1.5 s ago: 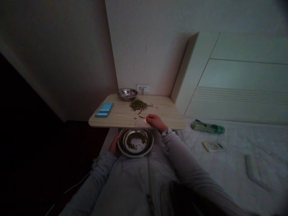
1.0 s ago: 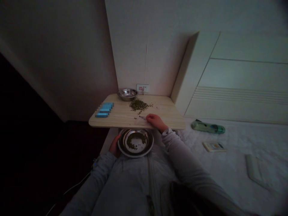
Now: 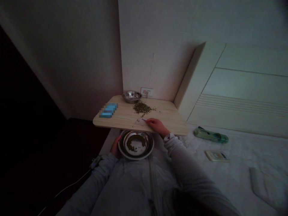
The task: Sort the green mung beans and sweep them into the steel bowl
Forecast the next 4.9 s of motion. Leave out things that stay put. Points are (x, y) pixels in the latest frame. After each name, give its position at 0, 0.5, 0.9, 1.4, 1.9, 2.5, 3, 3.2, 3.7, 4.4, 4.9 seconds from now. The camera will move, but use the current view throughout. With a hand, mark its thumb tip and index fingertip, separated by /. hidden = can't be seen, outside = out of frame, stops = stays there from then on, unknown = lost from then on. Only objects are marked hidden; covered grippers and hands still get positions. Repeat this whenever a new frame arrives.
clear plastic scraper: (140, 122) (139, 122) (140, 123) (150, 115) (150, 117) (148, 117) (144, 117) (144, 117) (142, 119) (141, 120) (141, 121)
right hand: (148, 123)/(146, 123) (148, 124)/(143, 123) (147, 125)/(143, 126) (156, 117)/(155, 114) (157, 119)/(155, 116) (154, 118)/(152, 115) (150, 119)/(148, 116) (149, 119)/(148, 117) (148, 120)/(147, 118) stops

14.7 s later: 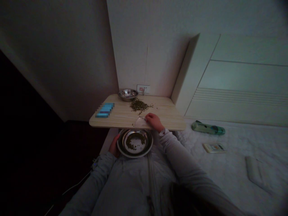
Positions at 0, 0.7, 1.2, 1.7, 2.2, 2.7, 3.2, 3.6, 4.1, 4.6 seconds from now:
clear plastic scraper: (141, 121) (140, 121) (139, 120) (139, 120) (139, 121) (145, 113) (144, 114) (144, 114) (143, 116) (141, 116)
right hand: (147, 118)/(145, 119) (146, 119)/(144, 119) (146, 119)/(144, 117) (146, 119)/(144, 119) (145, 119)/(144, 120) (152, 114)/(150, 113) (149, 116)/(149, 115) (149, 116)/(148, 115) stops

